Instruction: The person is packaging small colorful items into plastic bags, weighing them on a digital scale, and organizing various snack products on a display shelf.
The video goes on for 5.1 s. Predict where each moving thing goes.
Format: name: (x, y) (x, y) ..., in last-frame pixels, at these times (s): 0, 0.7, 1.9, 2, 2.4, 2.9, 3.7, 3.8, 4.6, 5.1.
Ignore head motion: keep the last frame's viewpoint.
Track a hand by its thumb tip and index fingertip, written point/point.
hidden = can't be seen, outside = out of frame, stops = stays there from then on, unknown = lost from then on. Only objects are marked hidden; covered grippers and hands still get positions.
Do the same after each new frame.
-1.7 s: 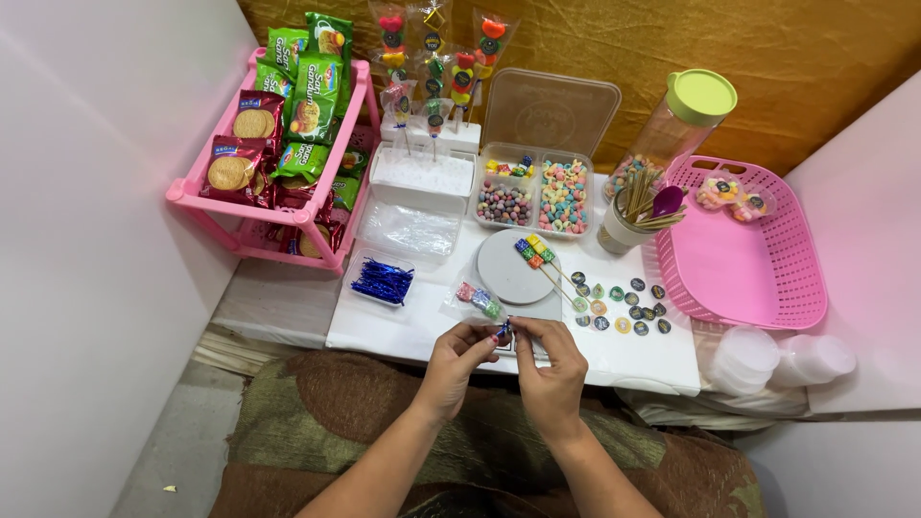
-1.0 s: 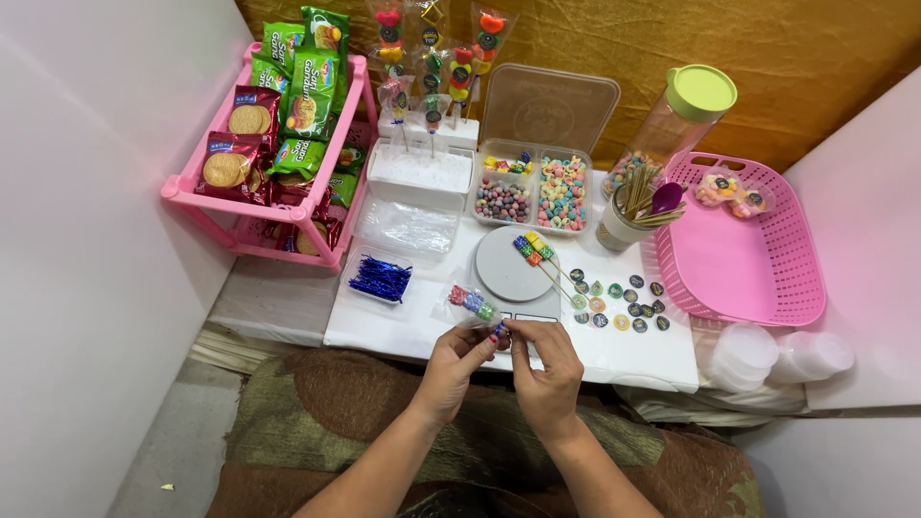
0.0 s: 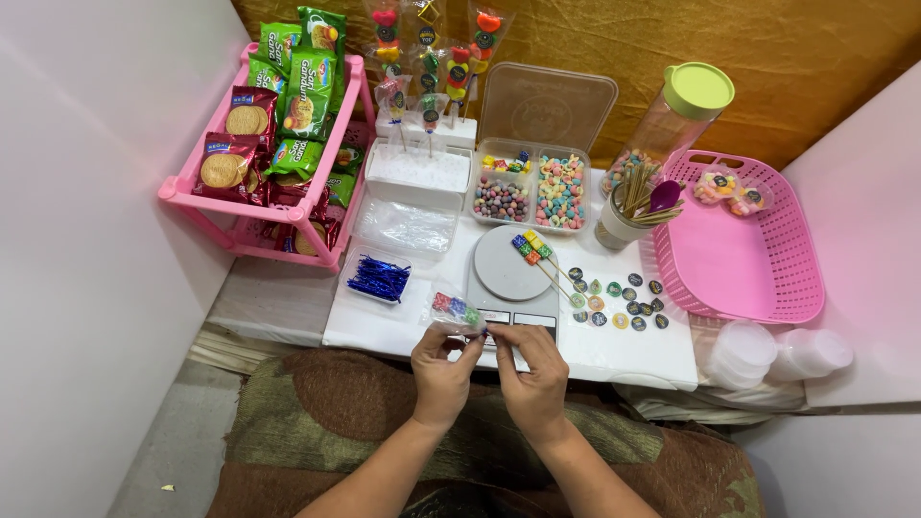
wrapped red-blue-green candy skewer: (460, 311) (469, 308) (489, 327) (490, 327) (484, 306) (480, 298) (484, 310) stops
round dark sticker: (633, 308) (633, 308) (633, 308) (633, 308) (633, 308) (633, 308) (633, 308) (633, 308) (631, 295) (524, 326)
left hand: (482, 342)/(474, 332) (483, 338)/(493, 330) (488, 336)/(483, 329) (488, 333)/(483, 328) (490, 346)/(486, 332) (485, 348)/(482, 328) (495, 341)/(495, 329) (496, 340)/(495, 326) (493, 344)/(482, 314) (495, 351)/(481, 308)
right hand: (495, 345)/(491, 327) (505, 343)/(500, 325) (498, 337)/(499, 325) (497, 334)/(499, 326) (494, 334)/(500, 311) (495, 345)/(492, 327) (650, 313)/(638, 299) (646, 316)/(641, 302) (632, 302)/(635, 291) (522, 328)/(528, 312)

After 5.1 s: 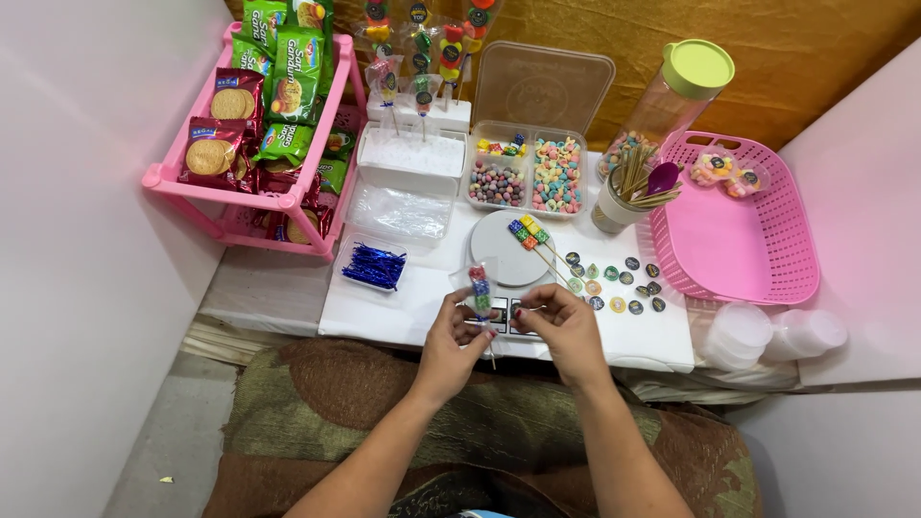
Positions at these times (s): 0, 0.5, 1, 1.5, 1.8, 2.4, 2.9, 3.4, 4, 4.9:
wrapped red-blue-green candy skewer: (481, 294) (499, 310) (503, 315) (496, 328) (495, 330) (495, 329) (504, 339) (502, 337) (495, 333) (462, 290)
round dark sticker: (520, 311) (504, 306) (502, 307) (495, 318) (493, 319) (493, 320) (498, 327) (497, 326) (492, 321) (458, 281)
left hand: (490, 336)/(475, 294) (502, 349)/(494, 308) (504, 352)/(494, 316) (497, 318)/(500, 331) (493, 319)/(503, 324) (500, 325)/(503, 320) (506, 334)/(508, 326) (499, 332)/(506, 324) (497, 325)/(501, 316) (488, 321)/(474, 307)
right hand: (517, 313)/(523, 297) (505, 311)/(510, 299) (502, 311)/(517, 291) (493, 313)/(493, 299) (492, 312)/(490, 309) (493, 312)/(487, 302) (496, 313)/(494, 316) (493, 314)/(489, 314) (493, 316)/(491, 306) (484, 331)/(487, 323)

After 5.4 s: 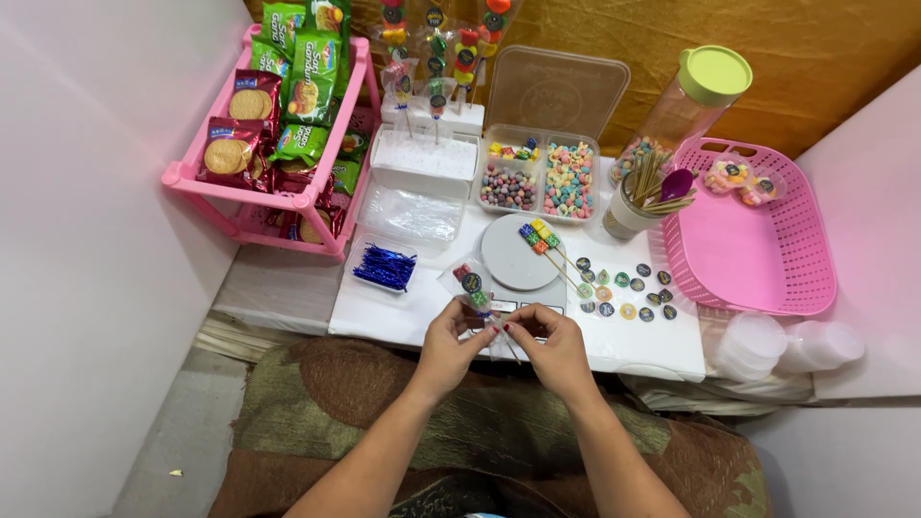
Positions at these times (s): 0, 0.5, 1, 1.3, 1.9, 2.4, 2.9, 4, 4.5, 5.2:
wrapped red-blue-green candy skewer: (475, 291) (458, 262) (440, 105) (461, 94) (461, 98) (463, 101) (467, 108) stops
round dark sticker: (472, 283) (454, 252) (442, 107) (462, 94) (462, 96) (465, 100) (468, 107) stops
small clear plastic bag: hidden hidden hidden hidden hidden hidden hidden (507, 282) (523, 311) (525, 287)
left hand: (497, 331)/(488, 308) (480, 292)/(473, 274) (446, 131)/(449, 122) (457, 114)/(459, 105) (457, 122)/(463, 112) (465, 129)/(459, 122) (434, 186)/(426, 176) (492, 300)/(491, 276) (502, 328)/(506, 321) (494, 302)/(506, 294)
right hand: (505, 327)/(504, 321) (513, 319)/(507, 307) (531, 280)/(527, 271) (528, 279)/(525, 267) (527, 278)/(524, 268) (528, 279)/(525, 268) (530, 283)/(526, 271) (519, 287)/(529, 261) (536, 300)/(539, 290) (579, 293)/(575, 291)

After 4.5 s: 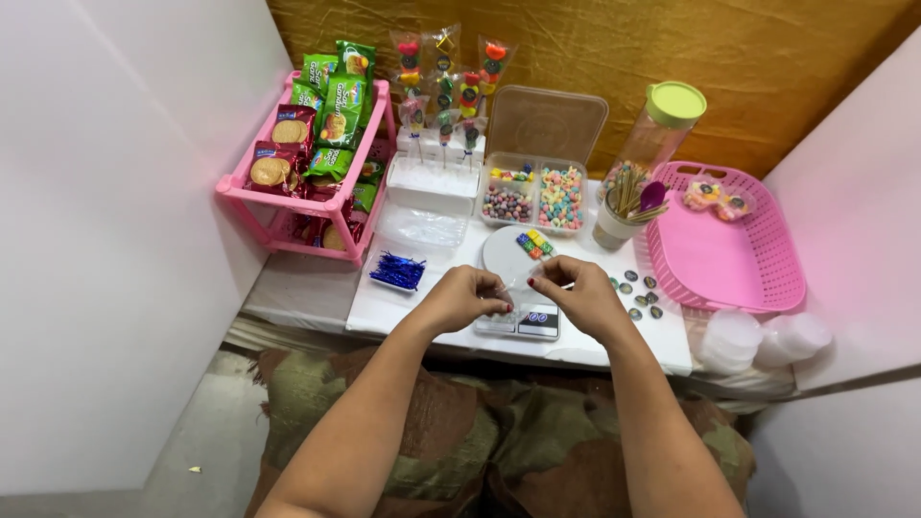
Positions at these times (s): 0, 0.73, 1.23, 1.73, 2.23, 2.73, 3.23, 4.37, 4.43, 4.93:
blue-green-orange candy skewer: (530, 248) (530, 248) (530, 248) (521, 264) (519, 268) (512, 272) (517, 268) (514, 273) stops
small clear plastic bag: (521, 292) (523, 276) (467, 278) (444, 273) (444, 268) (446, 269) (453, 273) stops
left hand: (503, 307)/(506, 302) (496, 288)/(506, 286) (477, 278)/(475, 271) (462, 264)/(462, 264) (467, 270)/(457, 260) (466, 267)/(454, 264) (468, 270)/(459, 267) (471, 269)/(463, 265) (473, 270)/(464, 264) (473, 276)/(457, 261)
right hand: (532, 281)/(535, 274) (570, 281)/(566, 278) (563, 284)/(563, 279) (568, 292)/(565, 287) stops

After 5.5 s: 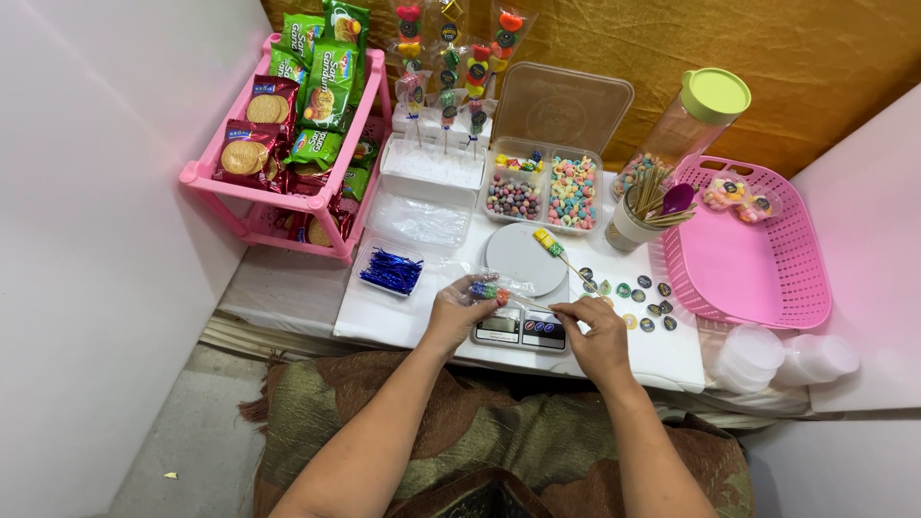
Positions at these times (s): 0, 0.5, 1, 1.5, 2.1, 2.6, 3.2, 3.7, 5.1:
small clear plastic bag: (492, 291) (498, 296) (502, 299) (507, 313) (503, 310) (502, 305) (500, 302) stops
left hand: (502, 304)/(491, 278) (510, 310)/(496, 287) (517, 310)/(507, 299) (529, 327)/(523, 318) (522, 325)/(512, 319) (519, 321)/(508, 307) stops
right hand: (556, 314)/(550, 310) (547, 314)/(547, 311) (550, 318)/(548, 308) (537, 311)/(535, 302) (531, 319)/(526, 307) stops

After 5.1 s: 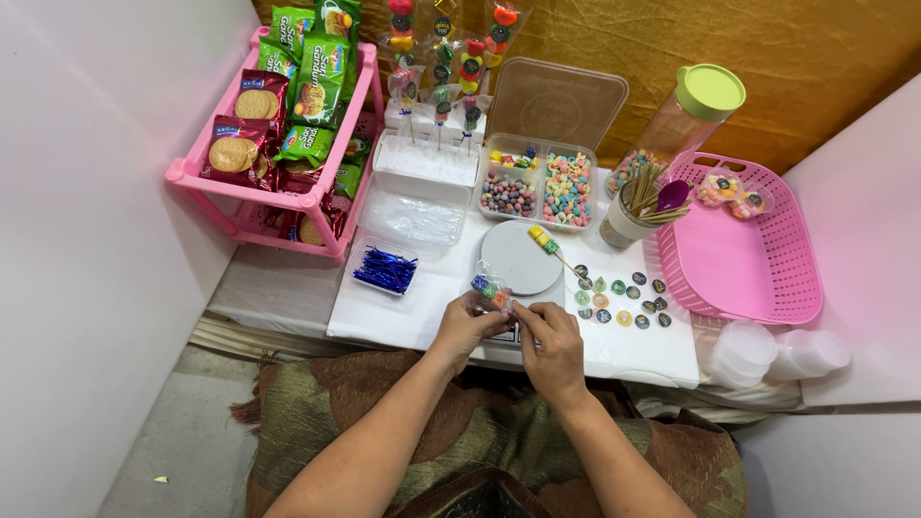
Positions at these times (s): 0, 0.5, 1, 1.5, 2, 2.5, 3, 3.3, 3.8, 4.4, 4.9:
blue-green-orange candy skewer: (491, 292) (507, 289) (504, 301) (488, 306) (490, 307) (499, 306) (521, 290) (517, 293) (520, 293) (524, 290) (490, 310)
small clear plastic bag: (494, 295) (509, 291) (506, 301) (496, 309) (495, 308) (501, 306) (522, 290) (519, 291) (522, 291) (526, 290) (496, 311)
blue twist tie: hidden hidden hidden hidden hidden hidden hidden hidden (371, 259) (443, 288) (518, 300)
left hand: (510, 314)/(500, 299) (474, 295)/(486, 282) (488, 294)/(489, 284) (506, 310)/(500, 300) (506, 309)/(505, 302) (485, 295)/(490, 294) (401, 275)/(385, 277) (403, 284)/(394, 278) (383, 270)/(380, 257) (440, 304)/(450, 286) (508, 322)/(509, 302)
right hand: (523, 318)/(514, 307) (546, 305)/(532, 300) (544, 306)/(528, 302) (516, 320)/(514, 301) (528, 308)/(518, 303) (539, 305)/(528, 305) (558, 295)/(547, 294) (556, 296)/(545, 295) (559, 299)/(547, 297) (563, 300)/(550, 297) (524, 320)/(525, 298)

